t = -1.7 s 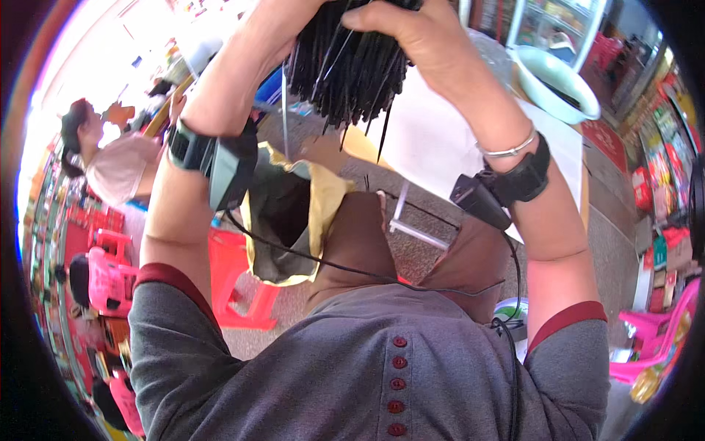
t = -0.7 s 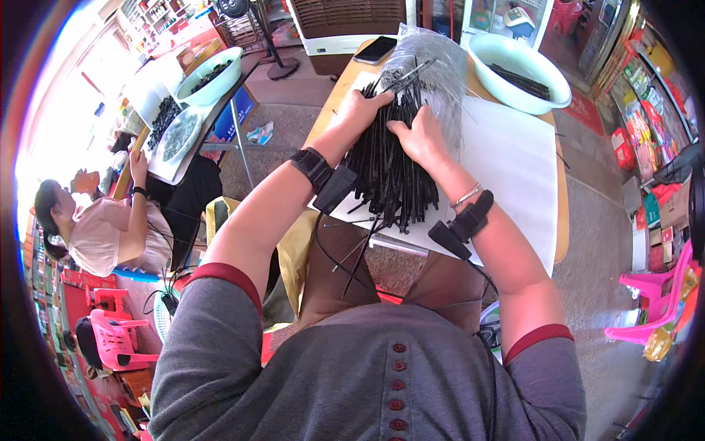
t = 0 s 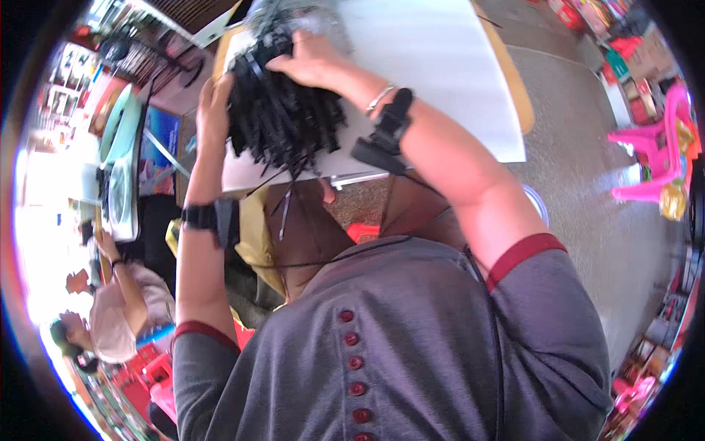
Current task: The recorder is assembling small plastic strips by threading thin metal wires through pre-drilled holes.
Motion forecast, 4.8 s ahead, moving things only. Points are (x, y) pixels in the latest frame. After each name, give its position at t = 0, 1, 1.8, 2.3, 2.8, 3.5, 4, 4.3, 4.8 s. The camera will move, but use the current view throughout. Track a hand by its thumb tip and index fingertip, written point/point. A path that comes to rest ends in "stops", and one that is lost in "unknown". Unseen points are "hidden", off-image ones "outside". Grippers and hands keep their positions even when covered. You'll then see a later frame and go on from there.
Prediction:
bundle of black plastic strips: (283, 105) (244, 120) (284, 100) stops
small bunch of black strips: (286, 207) (286, 207) (286, 207) (286, 207) (291, 207) (214, 136) hidden hidden hidden
left hand: (219, 81)/(210, 82) (205, 97)/(220, 96) (210, 119)/(209, 111) (257, 207)/(254, 202) (314, 238)/(309, 221) (236, 159)/(229, 152) (218, 174)/(198, 158) (230, 162)/(207, 158) (257, 90)/(242, 90)
right hand: (263, 69)/(294, 43) (260, 66)/(274, 56) (308, 32)/(310, 35) (309, 35)/(314, 37) (312, 37)/(317, 40) stops

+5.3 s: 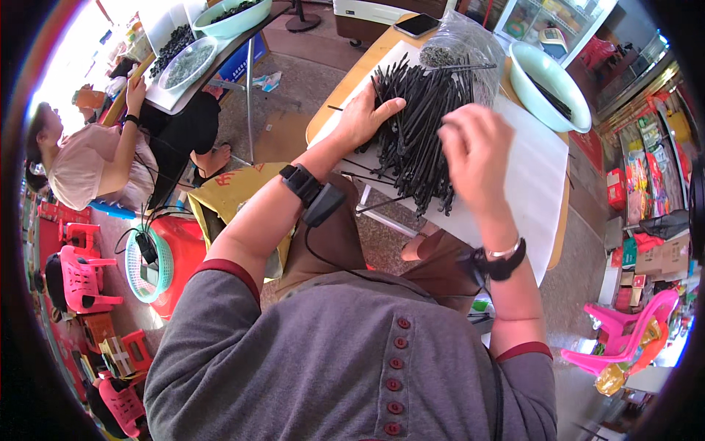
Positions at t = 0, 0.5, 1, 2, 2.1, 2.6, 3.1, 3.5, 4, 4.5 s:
hinged black plastic strip: (463, 67) (463, 67) (457, 66) (455, 90) (454, 86) (500, 112) (487, 134) (486, 158) (482, 168) (495, 179)
left hand: (403, 101)/(388, 84) (367, 79)/(356, 70) (398, 111)/(373, 73) (410, 114)/(387, 76) (412, 111)/(390, 73) (386, 91)/(370, 67) (480, 164)/(482, 169) (478, 186)/(484, 186) (479, 209)/(485, 197) (481, 214)/(489, 206)
right hand: (446, 134)/(449, 125) (389, 184)/(391, 179) (470, 74)/(471, 61) (456, 118)/(461, 116) (456, 113)/(460, 113) (502, 142)/(490, 138) (479, 185)/(469, 175) (502, 128)/(507, 132) (507, 128)/(507, 135) (474, 126)/(476, 130)

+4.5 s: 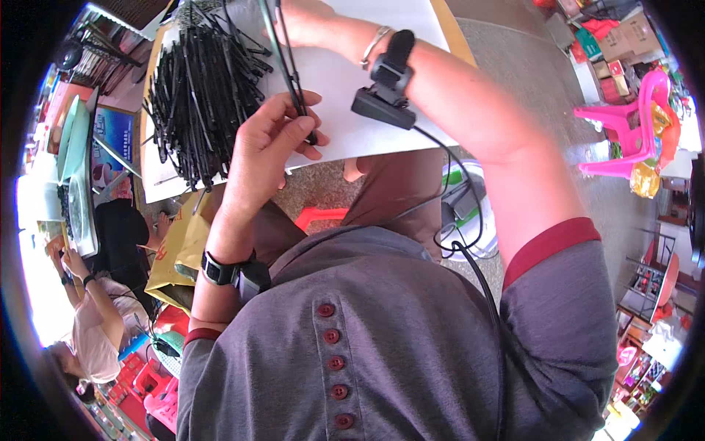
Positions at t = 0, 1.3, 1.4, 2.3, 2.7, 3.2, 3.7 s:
hinged black plastic strip: (291, 72) (289, 46) (289, 47) (290, 47) (299, 40) (301, 37) (305, 39)
thin metal wire: hidden (354, 29) (362, 26) outside (382, 6) (352, 26) (352, 24)
left hand: (307, 121)/(316, 102) (323, 97)/(322, 87) (323, 97)/(322, 87) (320, 101)/(320, 77) (323, 106)/(319, 75) stops
right hand: (271, 32)/(284, 31) (397, 30)/(401, 31) (399, 22)/(401, 23) (377, 24)/(370, 29) (367, 23)/(361, 24) (350, 43)/(341, 43) (350, 42)/(342, 44)

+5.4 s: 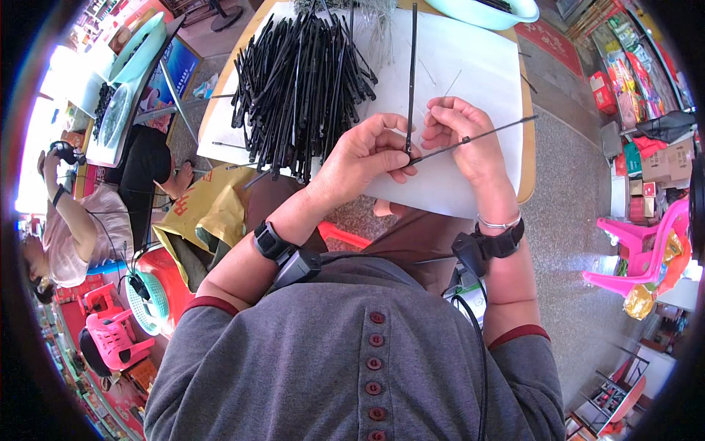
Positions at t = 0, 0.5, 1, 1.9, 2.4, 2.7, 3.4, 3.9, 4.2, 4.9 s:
hinged black plastic strip: (412, 85) (412, 87) (424, 83) (414, 86) (404, 90) (382, 89) (429, 108) (420, 108) (452, 119) (487, 119)
thin metal wire: (444, 96) (443, 97) (441, 96) (472, 106) (473, 119) (481, 122) (474, 122) (462, 109) (465, 114) hidden
left hand: (403, 154)/(408, 130) (405, 155)/(409, 132) (409, 157)/(413, 137) (412, 163)/(415, 146) (413, 149)/(412, 142) (413, 153)/(414, 152) (428, 162)/(439, 151) (432, 156)/(438, 143) (434, 166)/(439, 154) (386, 222)/(400, 211)
right hand: (439, 107)/(430, 107) (439, 107)/(430, 106) (433, 108)/(425, 109) (444, 128)/(446, 119) (445, 146)/(439, 128) (439, 148)/(437, 135) (454, 140)/(449, 140) (457, 122)/(446, 126) (456, 128)/(451, 125) (347, 122)/(371, 131)

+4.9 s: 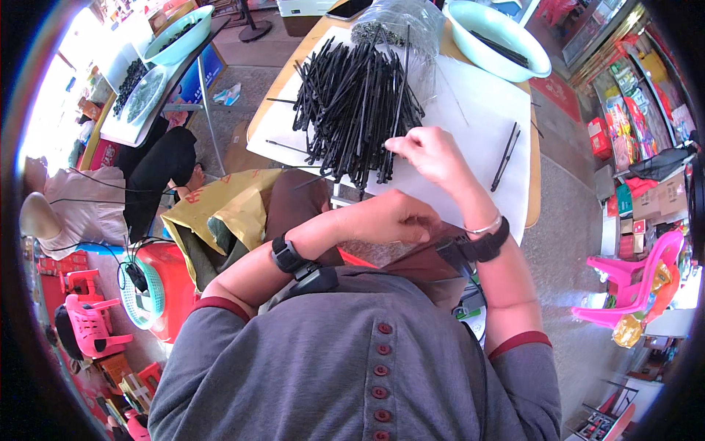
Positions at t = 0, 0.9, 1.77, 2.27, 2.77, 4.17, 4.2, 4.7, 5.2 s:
hinged black plastic strip: (397, 116) (456, 175) (476, 181) (447, 153) (439, 141) (461, 121) (461, 122) (470, 126) (481, 139)
thin metal wire: (456, 101) (456, 101) (456, 101) (456, 101) (457, 97) hidden hidden hidden (489, 145)
left hand: (423, 233)/(433, 225) (437, 190)/(439, 189) (439, 191)/(445, 189) (446, 175)/(456, 179) (438, 172)/(445, 165) (445, 180)/(449, 169) (445, 181)/(450, 169) (444, 187)/(453, 172) (444, 193)/(457, 181)
right hand: (395, 145)/(412, 156) (459, 195)/(466, 206) (501, 205)/(502, 196) (452, 208)/(456, 184) (454, 136)/(460, 138) (495, 156)/(492, 149) (494, 157)/(491, 150) (479, 167)/(476, 159) (474, 164)/(469, 161)

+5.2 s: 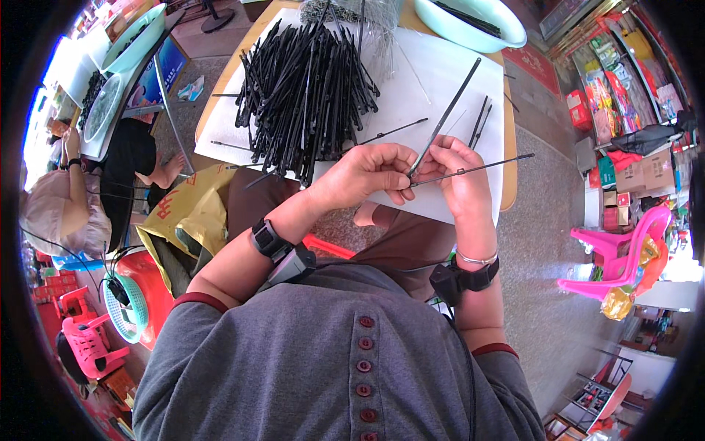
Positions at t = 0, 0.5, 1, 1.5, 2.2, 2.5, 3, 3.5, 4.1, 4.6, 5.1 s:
hinged black plastic strip: (445, 118) (411, 100) (385, 119) (398, 119) (420, 127) (420, 131) (489, 140) (479, 129) stops
hinged black plastic strip: (386, 133) (386, 133) (386, 133) (386, 133) (386, 133) (386, 133) (386, 133) (380, 151) (365, 125) (398, 108) (362, 75)
thin metal wire: (454, 125) (454, 134) (466, 142) (472, 145) (467, 146) hidden hidden hidden hidden hidden hidden
left hand: (404, 180)/(419, 166) (409, 164)/(402, 162) (415, 172)/(412, 172) (418, 172)/(415, 172) (419, 178)/(427, 169) (419, 178)/(421, 165) (425, 196)/(429, 173) (397, 220)/(405, 211) (374, 171)/(387, 163) (401, 166)/(410, 160) (380, 128)/(384, 123)
right hand: (438, 146)/(433, 142) (445, 152)/(442, 140) (448, 155)/(441, 144) (455, 160)/(446, 156) (450, 159)/(444, 157) (439, 146)/(435, 151) (478, 137)/(486, 130) (397, 148)/(390, 138) (451, 118)/(453, 99) (426, 100)/(429, 99) (431, 93)/(437, 94)

